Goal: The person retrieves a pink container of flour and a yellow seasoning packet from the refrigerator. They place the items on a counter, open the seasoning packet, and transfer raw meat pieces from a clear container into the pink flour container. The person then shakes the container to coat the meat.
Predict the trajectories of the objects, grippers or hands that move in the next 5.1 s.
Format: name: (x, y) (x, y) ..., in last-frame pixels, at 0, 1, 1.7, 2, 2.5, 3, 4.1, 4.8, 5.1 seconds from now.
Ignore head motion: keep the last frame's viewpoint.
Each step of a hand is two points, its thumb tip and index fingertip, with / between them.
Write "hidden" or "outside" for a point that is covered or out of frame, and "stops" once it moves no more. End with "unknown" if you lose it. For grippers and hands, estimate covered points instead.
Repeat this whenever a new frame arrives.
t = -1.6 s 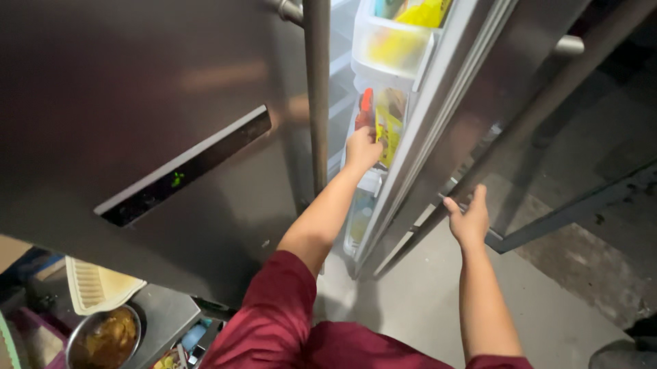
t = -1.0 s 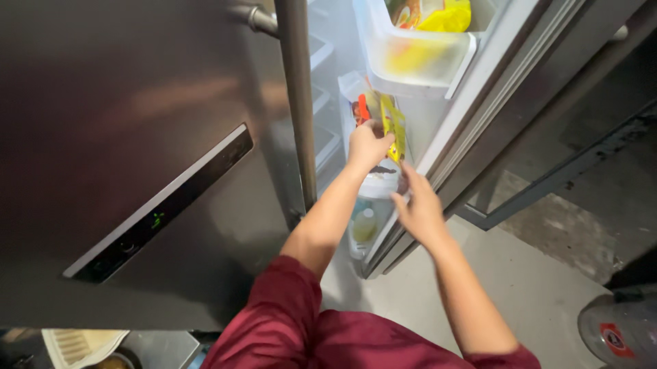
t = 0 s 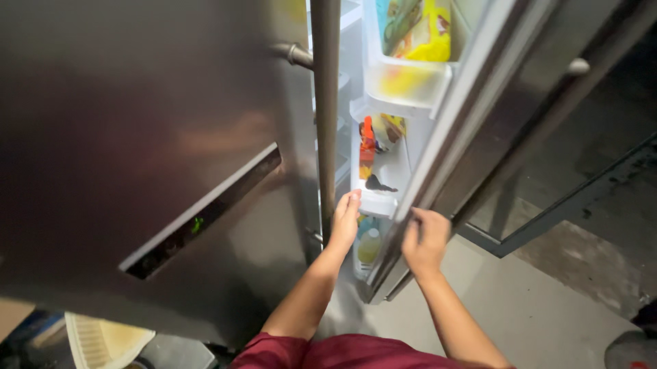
steel refrigerator door: (462, 133) (331, 285) hidden hidden hidden hidden hidden hidden hidden
left hand: (354, 197)/(359, 193) outside outside outside outside outside outside outside outside
right hand: (414, 222)/(416, 208) outside outside outside outside outside outside outside outside

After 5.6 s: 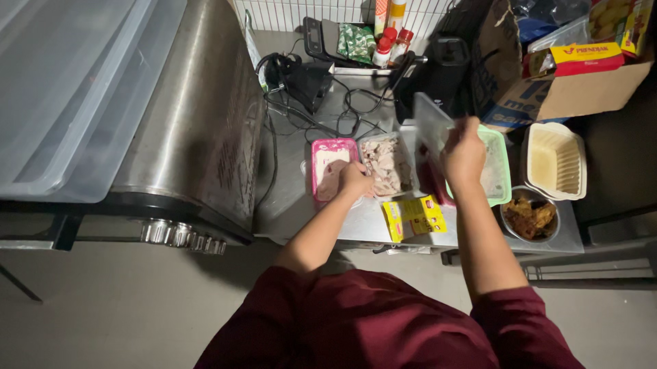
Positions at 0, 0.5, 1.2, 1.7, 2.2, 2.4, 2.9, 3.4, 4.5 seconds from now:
clear plastic lid: (435, 133) (424, 162) (417, 166) stops
raw meat piece: hidden hidden hidden (393, 162) (350, 184) (334, 195) stops
raw meat piece: hidden hidden hidden hidden hidden hidden hidden (401, 170) (357, 174)
left hand: (376, 174)/(366, 170) (350, 173)/(344, 165) (329, 198)/(322, 183) (322, 199)/(317, 188) (320, 205)/(315, 196) stops
right hand: (454, 132)/(458, 126) (426, 187)/(432, 160) (395, 162)/(398, 146) (393, 179)/(398, 163) (360, 197)/(361, 184) (355, 198)/(348, 192) (410, 195)/(397, 166) (407, 199)/(398, 174) (362, 189)/(364, 173)

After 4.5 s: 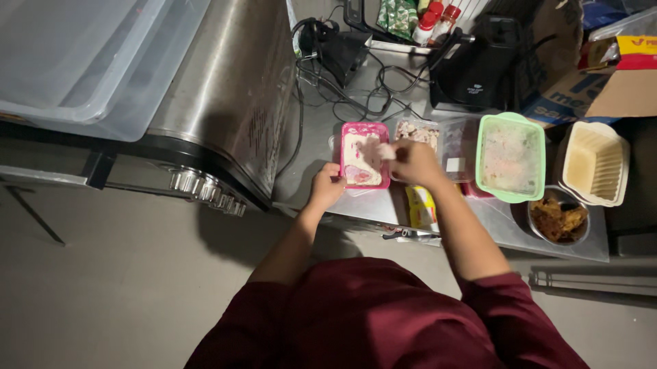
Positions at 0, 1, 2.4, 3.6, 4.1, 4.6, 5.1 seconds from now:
raw meat piece: (383, 152) (360, 164) (360, 164) hidden hidden hidden hidden
raw meat piece: hidden (413, 143) (353, 146) stops
raw meat piece: hidden hidden (405, 144) (371, 152) stops
right hand: (388, 166)/(392, 150) (416, 156)/(416, 134) (399, 157)/(406, 148) (400, 152)/(405, 148) (397, 143)/(397, 137) (431, 181)/(432, 158) (432, 177)/(422, 153)

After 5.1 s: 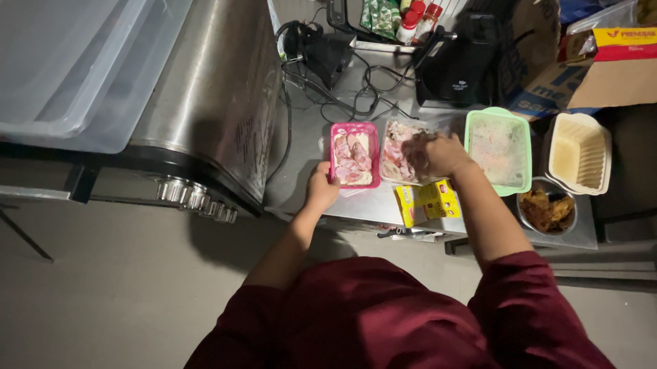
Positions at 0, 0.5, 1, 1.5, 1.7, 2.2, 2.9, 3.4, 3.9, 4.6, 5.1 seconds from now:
raw meat piece: hidden hidden hidden hidden hidden hidden hidden hidden (396, 147) (420, 137) (359, 144)
left hand: (337, 177)/(330, 165) (338, 178)/(331, 166) (338, 178)/(330, 165) (338, 178)/(331, 165) (338, 178)/(331, 166) (339, 178)/(332, 166) (339, 178)/(332, 167) (348, 174)/(334, 152) (382, 182)/(383, 159) (379, 181)/(376, 160) (333, 174)/(328, 158)
right hand: (421, 175)/(410, 151) (402, 166)/(402, 154) (400, 140)/(403, 136) (388, 157)/(395, 130) (389, 153)/(394, 137) (416, 147)/(420, 134) (390, 136)/(392, 133) (421, 156)/(419, 139) (387, 159)/(394, 147) (425, 138)/(420, 128) (364, 152)/(367, 139)

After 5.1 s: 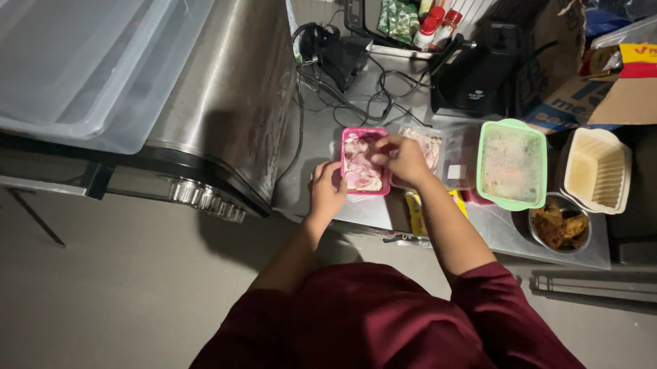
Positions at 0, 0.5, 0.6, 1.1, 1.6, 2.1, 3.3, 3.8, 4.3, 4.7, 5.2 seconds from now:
yellow seasoning packet: (431, 211) (431, 211) (431, 211) (431, 211) (431, 211) (431, 211) (431, 211) (433, 211) (427, 213) (421, 205) (425, 190)
clear container of raw meat: (418, 156) (418, 156) (416, 158) (418, 161) (415, 162) (417, 159) (425, 140) stops
left hand: (344, 180)/(339, 164) (391, 189)/(387, 171) (398, 191)/(396, 170) (398, 188)/(395, 171) (397, 188)/(395, 170) (399, 188)/(396, 170) (343, 168)/(333, 161) (346, 175)/(337, 162) (404, 215)/(403, 208) (405, 199)/(400, 193) (384, 180)/(383, 171)
right hand: (376, 160)/(380, 147) (431, 142)/(432, 135) (426, 150)/(429, 135) (408, 158)/(415, 151) (438, 159)/(439, 144) (412, 165)/(415, 157) (435, 179)/(434, 168) (439, 216)/(440, 194) (427, 224)/(426, 197) (421, 225)/(425, 194) (445, 185)/(446, 191)

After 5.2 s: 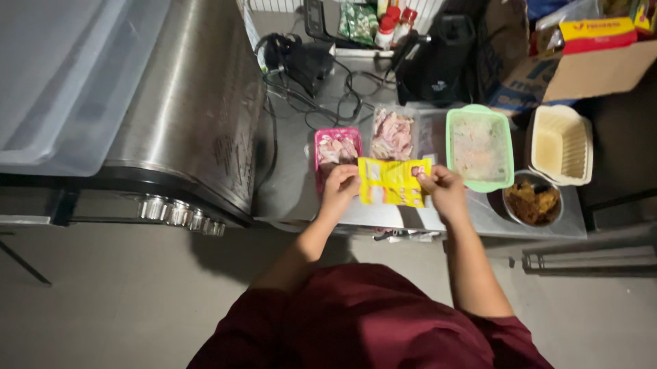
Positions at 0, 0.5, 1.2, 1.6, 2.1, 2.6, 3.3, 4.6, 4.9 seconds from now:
yellow seasoning packet: (394, 181) (392, 195) (409, 192) (415, 193) (434, 146) (446, 127) (454, 118) (441, 121) (449, 121)
red and yellow carton: (597, 35) (597, 35) (597, 35) (597, 35) (597, 35) outside (586, 23) outside outside
left hand: (358, 178)/(356, 169) (389, 182)/(388, 180) (407, 182)/(408, 181) (412, 175)/(411, 176) (424, 127)/(425, 131) (432, 110)/(427, 117) (438, 103)/(441, 107) (425, 106)/(430, 112) (432, 107)/(436, 110)
right hand: (417, 176)/(418, 182) (410, 187)/(413, 182) (424, 203)/(425, 199) (439, 189)/(441, 188) (533, 89)/(564, 62) (584, 21)/outside (570, 45)/(573, 2) outside outside

